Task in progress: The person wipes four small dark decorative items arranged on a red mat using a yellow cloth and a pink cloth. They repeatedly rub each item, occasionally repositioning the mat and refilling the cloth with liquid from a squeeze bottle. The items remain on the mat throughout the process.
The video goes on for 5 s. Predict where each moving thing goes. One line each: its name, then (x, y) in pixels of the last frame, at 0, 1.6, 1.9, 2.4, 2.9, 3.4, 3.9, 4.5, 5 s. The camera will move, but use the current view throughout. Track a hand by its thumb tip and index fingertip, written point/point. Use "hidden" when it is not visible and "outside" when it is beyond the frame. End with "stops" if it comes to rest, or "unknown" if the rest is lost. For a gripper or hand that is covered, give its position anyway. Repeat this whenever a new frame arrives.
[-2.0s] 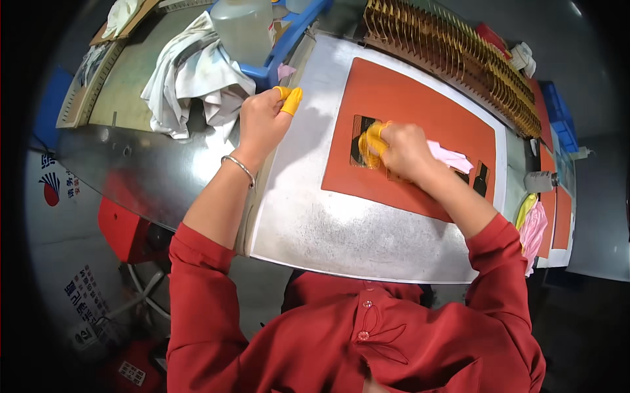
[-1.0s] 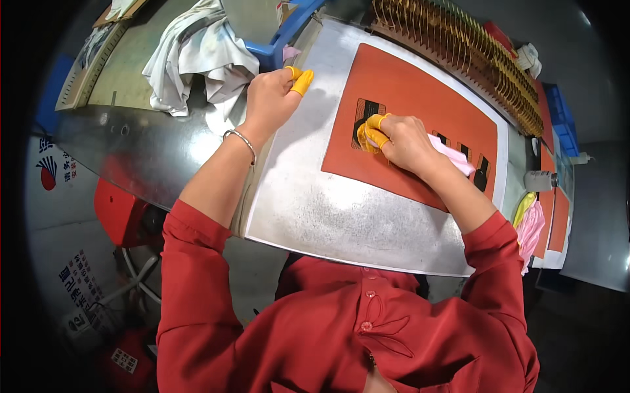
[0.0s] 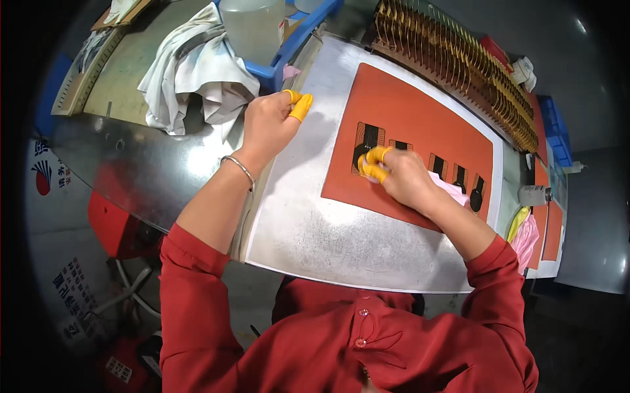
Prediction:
pink wiping cloth: (445, 189) (447, 161) (448, 161) (440, 156) (441, 162) (448, 152) (448, 151) (447, 160) (459, 185)
right hand: (367, 167)/(371, 164) (379, 130)/(381, 126) (379, 135)/(379, 129) (369, 147)/(370, 142) (372, 168)/(371, 163) (370, 130)/(376, 127) (369, 127)/(375, 125) (396, 181)/(396, 176) (399, 180)/(399, 174)

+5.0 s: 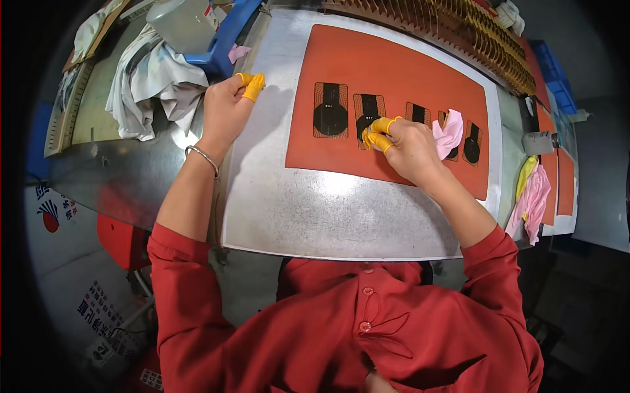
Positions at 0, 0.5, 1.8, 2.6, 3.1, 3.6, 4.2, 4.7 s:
pink wiping cloth: (447, 135) (451, 137) hidden (500, 171) (452, 169) (453, 156) (456, 151) (452, 162)
left hand: (260, 81)/(255, 85) (258, 85)/(254, 87) (229, 91)/(227, 95) (249, 83)/(246, 78) (269, 86)/(262, 85) stops
right hand: (377, 137)/(377, 132) (376, 128)/(378, 124) (558, 143)/(559, 142) (500, 136)/(498, 130) (375, 141)/(377, 135) (376, 121)/(377, 117) (374, 116)/(375, 112) (377, 131)/(377, 128)

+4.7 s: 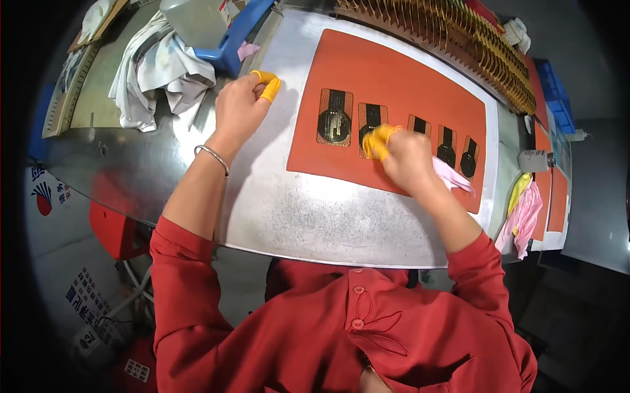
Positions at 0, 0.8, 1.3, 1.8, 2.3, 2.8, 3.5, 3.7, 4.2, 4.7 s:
pink wiping cloth: (448, 175) (451, 179) (453, 161) (455, 167) (456, 169) (454, 166) (453, 137) (452, 144) (455, 133) (452, 127)
right hand: (377, 139)/(378, 137) (379, 153)/(381, 147) (379, 124)/(380, 120) (382, 132)/(384, 128) (384, 145)/(385, 141) (382, 138)/(382, 134) (377, 109)/(377, 104) (376, 118)/(376, 112) (381, 114)/(379, 109) (375, 107)/(374, 104)

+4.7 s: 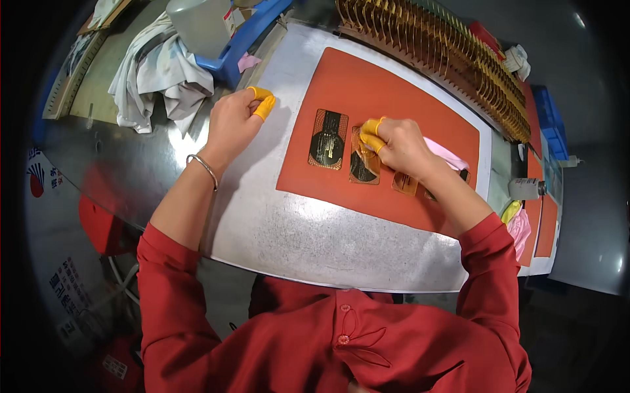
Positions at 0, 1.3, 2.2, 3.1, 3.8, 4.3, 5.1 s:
pink wiping cloth: (444, 154) (436, 167) (406, 131) (413, 170) (277, 7) (271, 7) (504, 196)
left hand: (269, 103)/(265, 101) (267, 102)/(263, 99) (268, 103)/(265, 99) (229, 67)/(220, 55) (231, 24)/(197, 13) (230, 23)/(197, 15) (280, 59)/(249, 19)
right hand: (369, 131)/(368, 127) (368, 171)/(367, 168) (340, 122)/(341, 120) (324, 155)/(327, 160) outside outside (505, 139)/(498, 150)

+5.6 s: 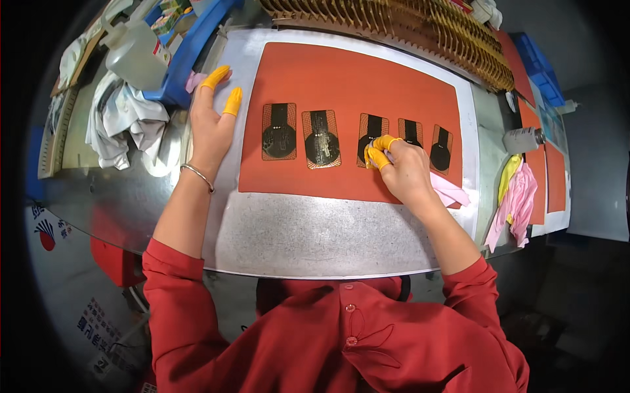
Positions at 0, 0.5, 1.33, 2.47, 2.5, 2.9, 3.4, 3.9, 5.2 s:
pink wiping cloth: (446, 190) (446, 188) (447, 178) (449, 186) (450, 185) (448, 160) (455, 161) (448, 144) (451, 140)
left hand: (233, 92)/(226, 69) (236, 94)/(232, 72) (238, 96)/(234, 76) stops
right hand: (374, 153)/(378, 151) (375, 152)/(378, 150) (371, 142)/(374, 138) (376, 164)/(384, 163) (377, 161)/(385, 160) (374, 142)/(378, 138) (382, 141)/(387, 141) (377, 122)/(378, 120) (381, 119)/(382, 118)

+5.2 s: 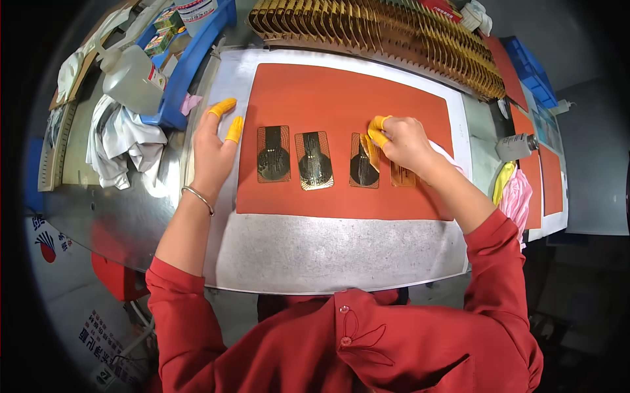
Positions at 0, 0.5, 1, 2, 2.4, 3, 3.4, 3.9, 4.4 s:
pink wiping cloth: (442, 154) (440, 166) (439, 174) (271, 77) (191, 59) (182, 64) (180, 67) (289, 64) hidden
left hand: (236, 122)/(233, 104) (237, 119)/(233, 102) (234, 120)/(230, 103) (133, 108)/(102, 99) (163, 81)/(133, 76) (159, 80)/(134, 78) (158, 82)/(135, 78) (145, 96)/(115, 92) (224, 110)/(207, 89)
right hand: (373, 137)/(374, 136) (368, 151)/(371, 145) (365, 168)/(367, 165) (245, 4)/(241, 13) outside outside/(156, 1) outside/(154, 4) outside (412, 173)/(416, 171)

